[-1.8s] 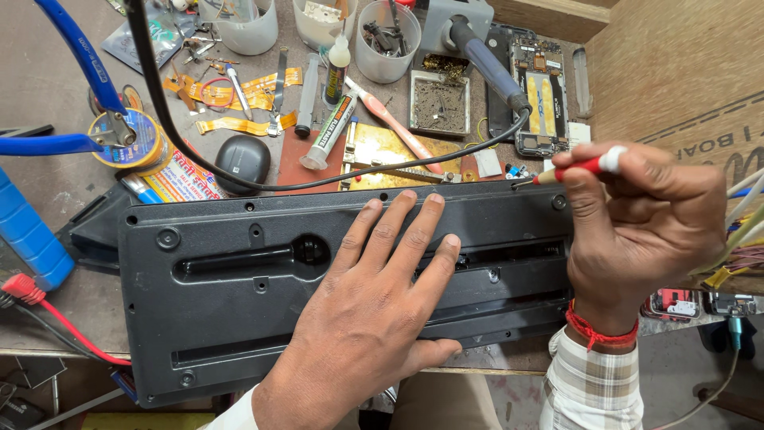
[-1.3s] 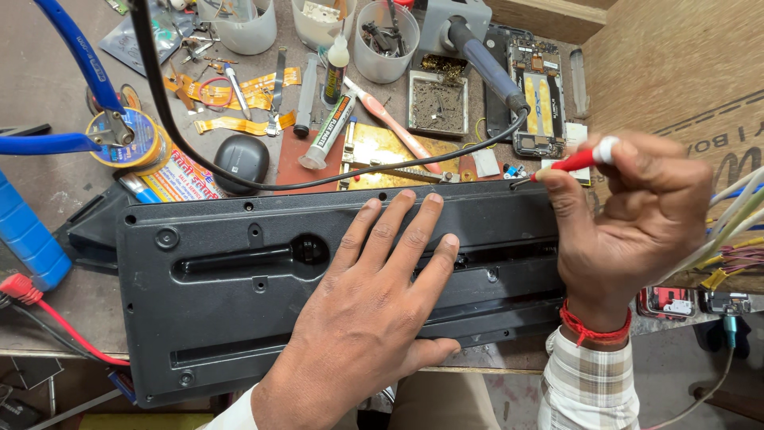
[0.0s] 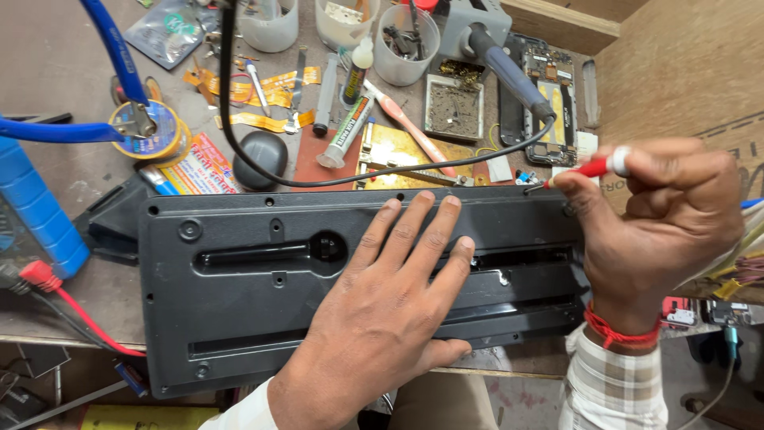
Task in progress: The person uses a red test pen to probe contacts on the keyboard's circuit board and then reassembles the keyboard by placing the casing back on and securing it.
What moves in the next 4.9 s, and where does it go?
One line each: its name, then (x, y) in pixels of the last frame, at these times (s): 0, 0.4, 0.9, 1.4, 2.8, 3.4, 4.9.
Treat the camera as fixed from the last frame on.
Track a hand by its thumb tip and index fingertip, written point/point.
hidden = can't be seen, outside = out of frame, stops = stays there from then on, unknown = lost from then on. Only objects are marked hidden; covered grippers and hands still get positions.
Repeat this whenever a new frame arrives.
red test pen screwdriver with white cap: (581, 172) (569, 172) (580, 170) (571, 173) (542, 140) (545, 123) (314, 119)
left hand: (461, 354)/(462, 243) (463, 355)/(463, 239) (466, 353)/(467, 239) (463, 356)/(461, 240) (439, 301)/(447, 202) (439, 287)/(443, 188) (393, 302)/(369, 202)
right hand: (571, 167)/(629, 173) (566, 173)/(619, 176) (570, 164)/(627, 166) (561, 181)/(622, 184) (540, 127)/(567, 136) (542, 102)/(574, 106) (318, 109)/(345, 96)

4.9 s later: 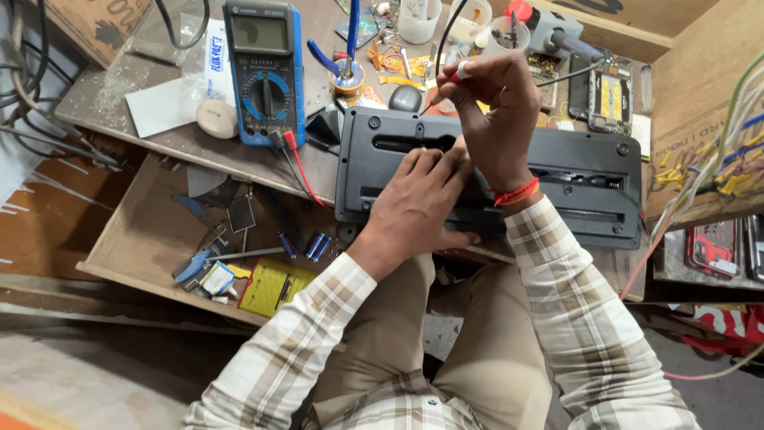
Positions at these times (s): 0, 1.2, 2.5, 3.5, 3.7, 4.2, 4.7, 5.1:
red test pen screwdriver with white cap: (445, 88) (430, 83) (449, 107) (441, 91) (432, 93) (420, 87) (413, 81) (395, 77)
left hand: (472, 238)/(466, 156) (474, 247)/(470, 159) (481, 268)/(473, 192) (472, 250)/(466, 167) (474, 252)/(464, 175) (471, 240)/(459, 175) (466, 234)/(459, 167) (464, 236)/(456, 171)
right hand: (447, 84)/(470, 73) (424, 81)/(444, 69) (449, 116)/(476, 89) (446, 89)/(467, 67) (434, 100)/(454, 80) (405, 94)/(427, 82) (402, 92)/(411, 78) (399, 80)/(410, 72)

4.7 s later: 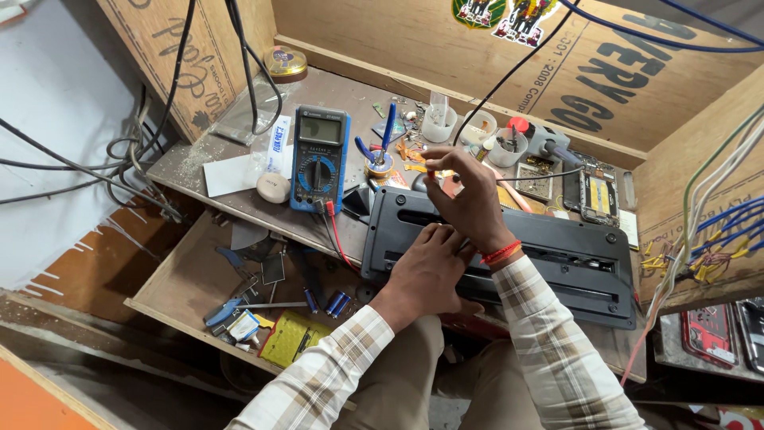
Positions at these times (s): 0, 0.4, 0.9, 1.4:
red test pen screwdriver with white cap: (434, 173) (420, 169) (425, 172) (417, 172)
right hand: (425, 181)/(434, 171) (423, 171)/(432, 166) (412, 171)/(436, 164) (403, 172)/(422, 165)

